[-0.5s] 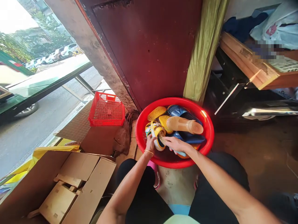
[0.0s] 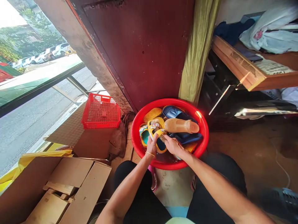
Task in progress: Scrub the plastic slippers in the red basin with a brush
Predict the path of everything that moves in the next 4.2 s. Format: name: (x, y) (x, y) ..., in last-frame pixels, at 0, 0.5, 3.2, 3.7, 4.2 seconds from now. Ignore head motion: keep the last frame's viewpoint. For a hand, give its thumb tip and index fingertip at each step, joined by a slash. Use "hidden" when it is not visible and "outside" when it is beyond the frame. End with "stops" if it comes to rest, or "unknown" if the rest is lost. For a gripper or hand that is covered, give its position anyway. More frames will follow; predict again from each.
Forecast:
scrub brush with light blue handle: (164, 138) (166, 134) (148, 141) (196, 115) hidden
yellow child's slipper with cartoon strap: (157, 133) (147, 129) hidden (183, 110) (183, 110)
left hand: (155, 133)/(155, 132) (148, 128)/(147, 127) unknown
right hand: (164, 141)/(160, 135) (173, 145)/(167, 138) (165, 146)/(157, 139) (192, 124)/(192, 117) unknown

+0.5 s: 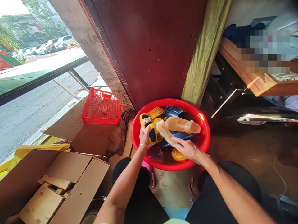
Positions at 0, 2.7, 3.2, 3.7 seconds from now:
scrub brush with light blue handle: (168, 135) (149, 141) (198, 118) hidden
yellow child's slipper with cartoon strap: (149, 128) hidden (187, 112) (187, 112)
yellow slipper with green decoration: (179, 154) (179, 154) (179, 154) (185, 148)
right hand: (174, 146)/(169, 139) (166, 147)/(158, 140) (194, 127)/(194, 119) unknown

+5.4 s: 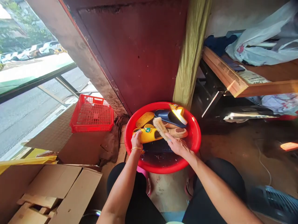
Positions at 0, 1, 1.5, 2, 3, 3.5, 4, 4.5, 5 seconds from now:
scrub brush with light blue handle: (162, 129) (162, 141) (164, 142) (165, 151) (161, 136) (160, 130) (169, 131) (169, 128) (165, 130)
yellow slipper with green decoration: (149, 134) (154, 133) (153, 134) (152, 134) (160, 140) (160, 140) (159, 140) (163, 140) (161, 138)
left hand: (142, 131)/(141, 131) (149, 126)/(155, 128) (159, 136)/(155, 128) (155, 134)/(154, 130) (163, 144)/(163, 136) (163, 145)/(164, 138) (159, 155)/(153, 144) (158, 153)/(157, 138) (164, 149)/(155, 134)
right hand: (170, 142)/(166, 133) (163, 144)/(160, 138) (161, 142)/(157, 140) (168, 155)/(162, 149) (171, 146)/(166, 138) (168, 142)/(164, 134) (175, 143)/(171, 135) (173, 140)/(170, 133) (173, 140)/(170, 132)

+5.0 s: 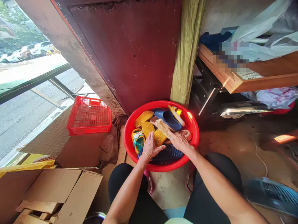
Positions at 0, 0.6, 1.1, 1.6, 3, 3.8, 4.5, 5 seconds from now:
scrub brush with light blue handle: (164, 129) (173, 117) (171, 114) hidden (203, 107) (178, 121) (163, 130) (164, 134)
yellow slipper with green decoration: (160, 137) (160, 130) (149, 124) (152, 123) (185, 139) (178, 127) stops
navy blue plastic slipper: (166, 154) (166, 154) (166, 154) (166, 154) (166, 154) (166, 154) (156, 148) (157, 145)
left hand: (163, 147)/(154, 133) (160, 138)/(152, 127) (147, 132)/(138, 124) (149, 132)/(140, 123) (179, 138)/(179, 138) (165, 147)/(160, 140) (144, 140)/(144, 138) (142, 136)/(141, 132)
right hand: (172, 138)/(169, 131) (178, 129)/(176, 121) (174, 128)/(174, 120) unknown

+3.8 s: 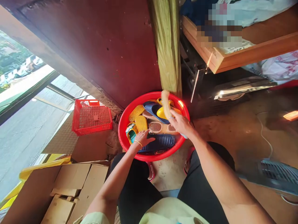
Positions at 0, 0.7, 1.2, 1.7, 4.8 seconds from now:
scrub brush with light blue handle: (164, 113) (152, 123) (154, 127) (148, 132) (170, 99)
navy blue plastic slipper: (157, 143) (141, 142) (146, 139) hidden (139, 111)
left hand: (156, 139)/(152, 133) (135, 134)/(136, 132) (135, 131)/(134, 127) unknown

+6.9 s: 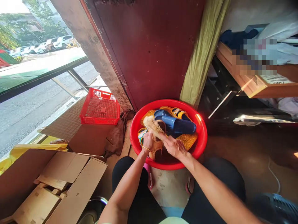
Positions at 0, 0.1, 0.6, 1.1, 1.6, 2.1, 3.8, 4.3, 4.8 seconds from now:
scrub brush with light blue handle: (155, 128) (157, 125) (169, 120) (170, 120) (166, 129) (165, 148) (165, 143) (161, 133) (165, 142)
tan plastic slipper: (156, 147) (157, 146) (163, 135) (163, 133) (155, 134) (155, 132) (159, 135) (159, 128) (159, 134)
left hand: (152, 129)/(153, 135) (153, 130)/(154, 136) (158, 134)/(157, 141) (162, 136)/(159, 142) (149, 130)/(149, 128) (152, 137)/(153, 138) (150, 123)/(147, 122) (153, 121)/(153, 127) (155, 123)/(155, 125)
right hand: (165, 140)/(160, 132) (168, 138)/(163, 130) (175, 135)/(171, 127) (177, 136)/(173, 128) (173, 140)/(171, 131) (177, 156)/(170, 148) (174, 151)/(169, 148) (165, 140)/(163, 136) (172, 154)/(168, 148)

